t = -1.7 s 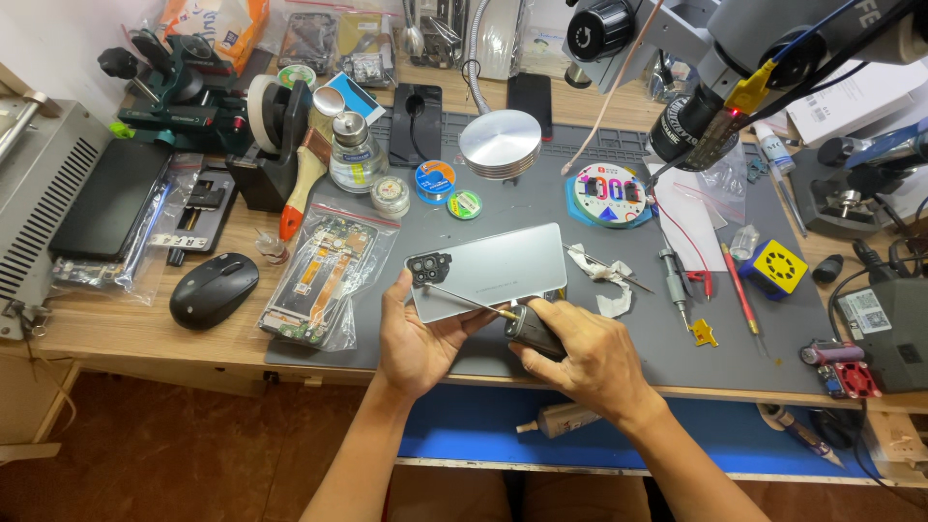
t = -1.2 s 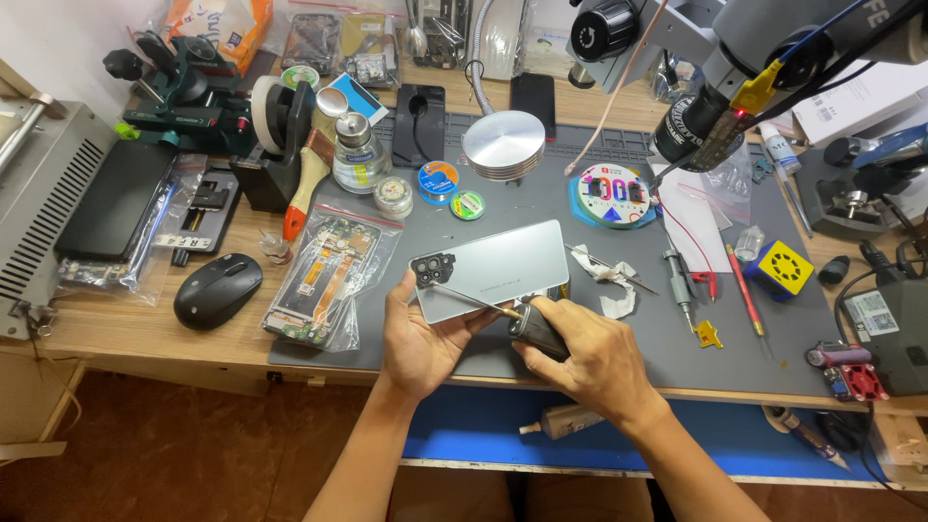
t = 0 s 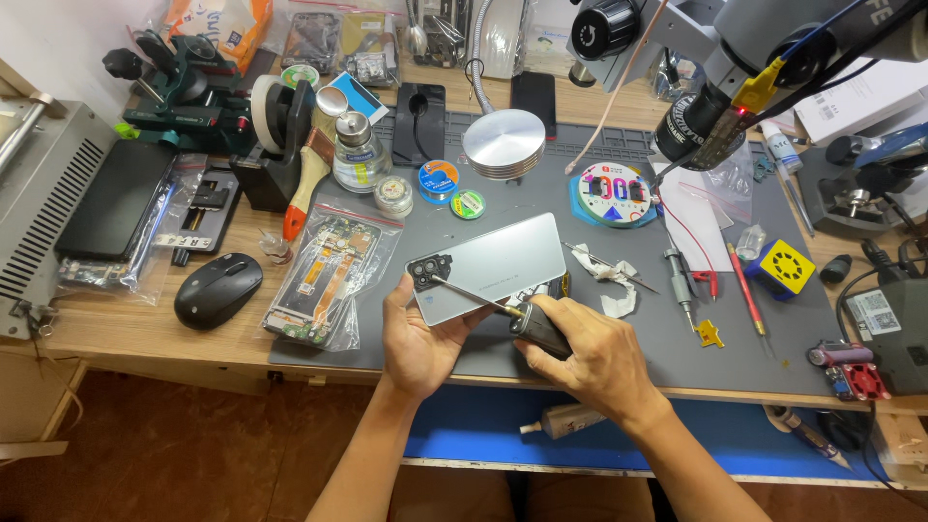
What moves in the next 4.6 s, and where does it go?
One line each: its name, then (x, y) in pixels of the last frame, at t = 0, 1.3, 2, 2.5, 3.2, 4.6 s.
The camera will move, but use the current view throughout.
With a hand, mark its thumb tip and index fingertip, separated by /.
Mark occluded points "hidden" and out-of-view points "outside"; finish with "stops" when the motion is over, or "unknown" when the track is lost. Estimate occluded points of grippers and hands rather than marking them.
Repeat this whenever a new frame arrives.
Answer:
light blue phone back cover: (487, 268) (459, 244) (465, 248) (459, 252) (451, 251) (449, 251)
black rotary tool with thin metal rod: (541, 331) (565, 325) (686, 326) hidden hidden hidden
left hand: (397, 273)/(447, 243) (400, 265)/(422, 229) (411, 271)/(439, 223) (407, 277)/(434, 232) (400, 277)/(425, 234) (396, 279)/(420, 237)
right hand: (521, 343)/(530, 304) (547, 339)/(552, 292) (717, 257)/(708, 250) (646, 253)/(637, 248) (624, 273)/(616, 267) (637, 265)/(618, 262)

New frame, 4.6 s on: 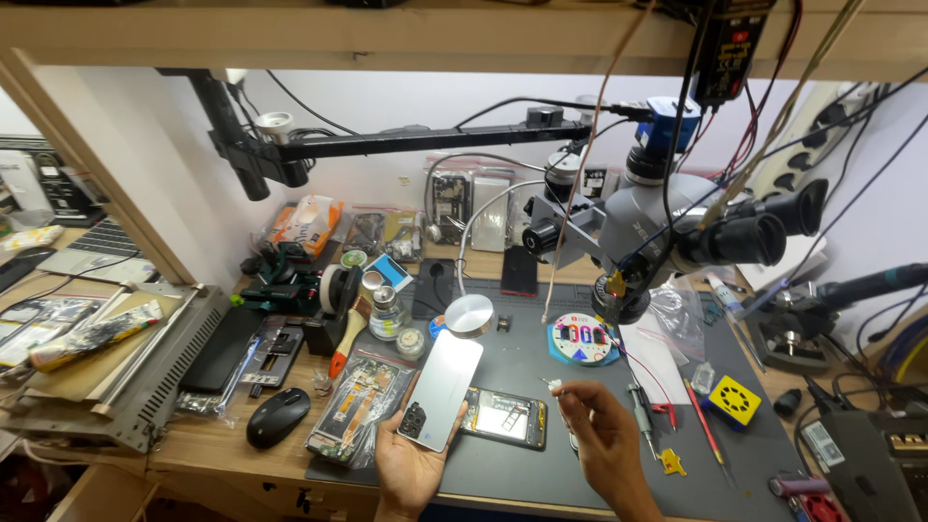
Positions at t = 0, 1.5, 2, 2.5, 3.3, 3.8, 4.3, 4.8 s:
black rotary tool with thin metal rod: hidden (601, 439) (597, 442) (568, 463) (550, 493) (547, 497) (547, 492) (546, 500)
small white wipe scrap: (555, 386) (579, 421) (573, 431) hidden hidden hidden hidden hidden
left hand: (400, 410)/(421, 378) (397, 412)/(418, 379) (406, 412)/(437, 379) (419, 397)/(458, 377) (413, 396)/(445, 367) (416, 402)/(443, 369) (422, 404)/(452, 372) (418, 406)/(452, 377)
right hand: (566, 399)/(555, 396) (580, 421)/(577, 409) (573, 443)/(582, 418) (553, 474)/(554, 434) (537, 506)/(531, 461) (535, 510)/(529, 467) (535, 505)/(531, 461) (535, 515)/(527, 468)

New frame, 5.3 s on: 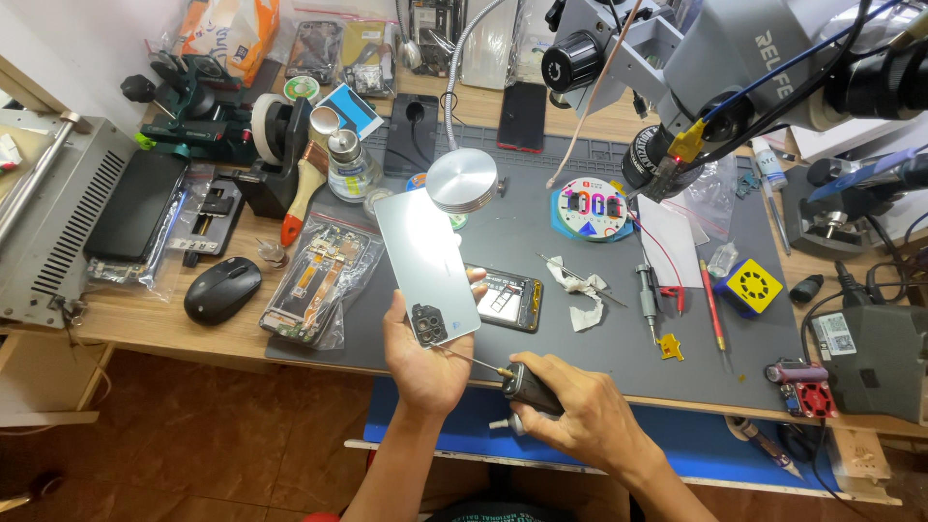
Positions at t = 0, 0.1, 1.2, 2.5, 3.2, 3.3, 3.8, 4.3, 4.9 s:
light blue phone back cover: (428, 267) (429, 267) (441, 270) (439, 272) (401, 288) (369, 285) (380, 285) (396, 276) (392, 280)
black rotary tool with thin metal rod: (534, 390) (534, 390) (538, 386) (530, 397) (578, 337) (580, 330) (590, 293) (638, 296) (640, 306)
left hand: (397, 292)/(446, 254) (398, 292)/(445, 254) (412, 286)/(456, 249) (383, 286)/(457, 250) (387, 305)/(404, 285) (360, 298)/(366, 277) (366, 297)/(352, 269) (419, 299)/(419, 276) (430, 248)/(425, 244)
right hand: (521, 408)/(515, 360) (521, 407)/(515, 359) (528, 402)/(519, 357) (517, 414)/(506, 369) (557, 349)/(568, 299) (554, 346)/(569, 301) (579, 307)/(595, 273) (653, 302)/(655, 272) (684, 322)/(687, 308)

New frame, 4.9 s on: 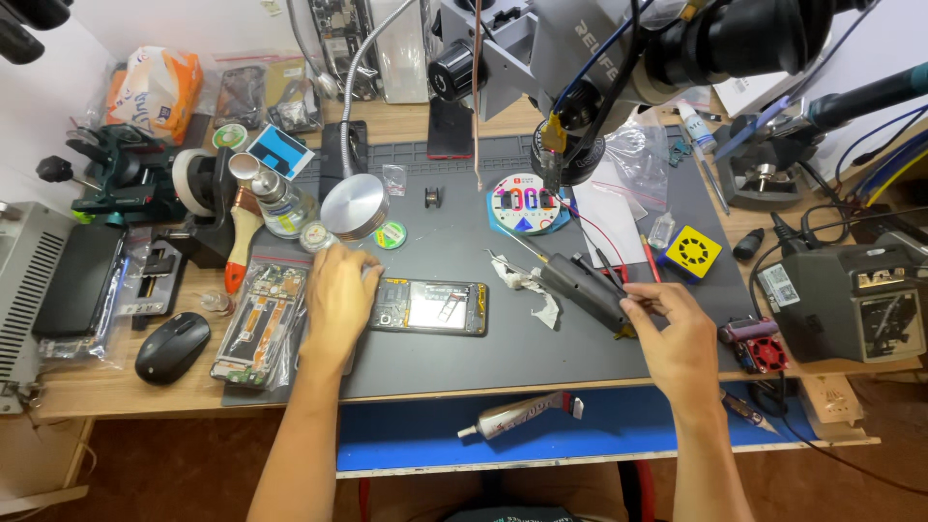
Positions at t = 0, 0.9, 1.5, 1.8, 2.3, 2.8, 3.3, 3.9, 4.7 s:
black smartphone with exposed internals: (428, 306) (428, 306) (428, 306) (428, 306) (428, 306) (428, 306) (408, 309) (428, 303) (426, 317)
crumpled white tissue: (528, 290) (521, 267) (453, 373) (434, 419) stops
small black SIM tray: (448, 309) (448, 309) (448, 309) (448, 309) (451, 307) (449, 306) hidden hidden (461, 275)
left hand: (378, 270)/(372, 268) (483, 393)/(480, 374) (454, 381)/(457, 374) (428, 418)/(431, 427) (387, 406)/(389, 389) (389, 392)/(393, 374) (377, 392)/(388, 373) (406, 373)/(373, 341) (428, 324)/(421, 276)
right hand: (627, 303)/(628, 288) (545, 282)/(540, 256) (472, 379)/(463, 374) (474, 375)/(465, 357) (451, 313)/(454, 294) (450, 312)/(456, 310) (443, 337)/(446, 282) (439, 347)/(457, 280) (490, 345)/(486, 315)

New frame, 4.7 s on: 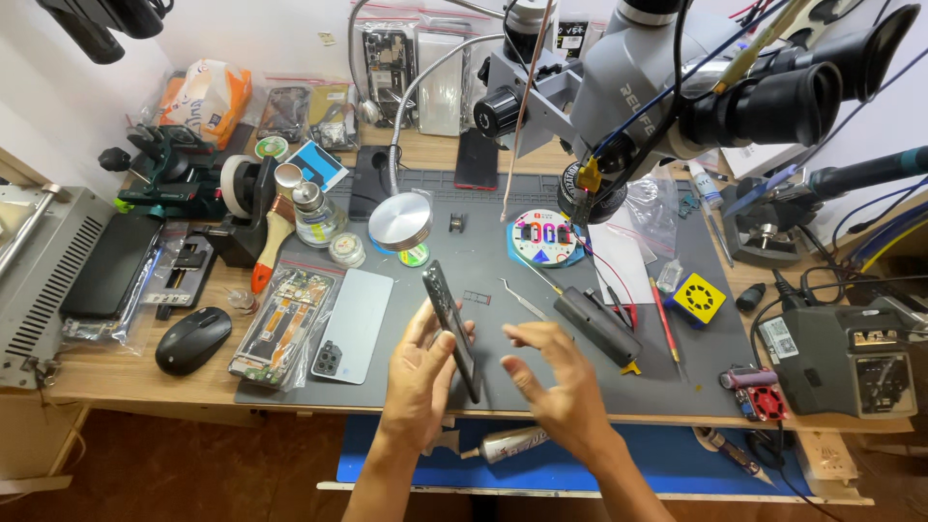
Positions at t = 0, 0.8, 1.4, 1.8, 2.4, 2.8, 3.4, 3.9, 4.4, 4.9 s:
black rotary tool with thin metal rod: (596, 325) (596, 325) (596, 325) (596, 325) (578, 317) (550, 338) (541, 345) stops
black smartphone with exposed internals: (451, 329) (461, 324) (473, 321) (457, 347) (431, 336) (421, 328) (424, 334) stops
left hand: (450, 336)/(442, 293) (451, 329)/(420, 286) (436, 325)/(427, 288) (459, 332)/(462, 307) (432, 327)/(448, 306) (426, 324)/(428, 295) (440, 321)/(435, 304) (445, 321)/(437, 308) stops
right hand: (507, 362)/(505, 333) (493, 357)/(479, 342) (505, 344)/(479, 333) (487, 372)/(480, 351) (563, 316)/(577, 291) (529, 346)/(542, 318) (522, 354)/(522, 315) stops

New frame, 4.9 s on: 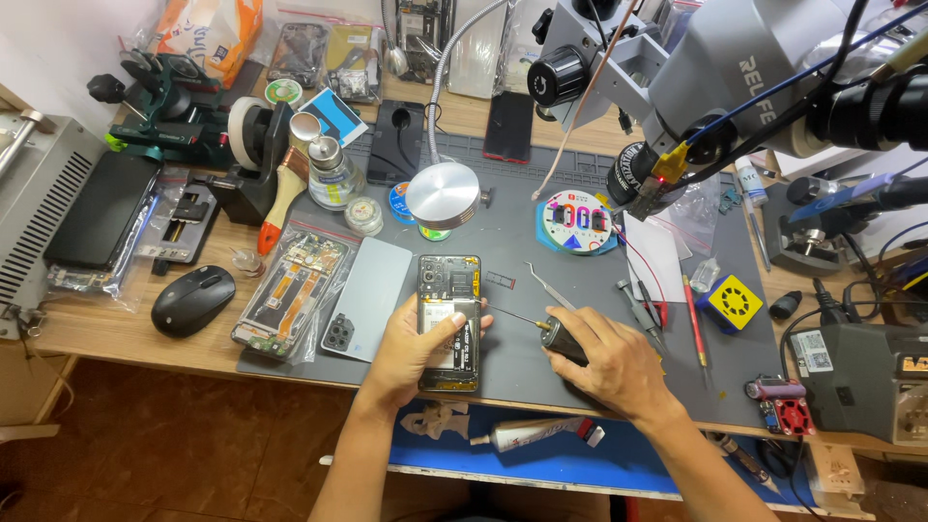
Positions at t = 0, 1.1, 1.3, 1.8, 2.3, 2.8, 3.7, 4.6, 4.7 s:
black rotary tool with thin metal rod: (566, 342) (571, 343) (575, 340) (570, 347) (571, 351) (571, 345) (570, 352) (571, 361) (571, 362)
right hand: (550, 350)/(552, 313) (557, 351)/(559, 317) (561, 348)/(564, 313) (558, 354)/(556, 322) (558, 357)/(556, 324) (558, 355)/(557, 322) (559, 361)/(554, 328) (559, 369)/(554, 338) (559, 369)/(554, 338)

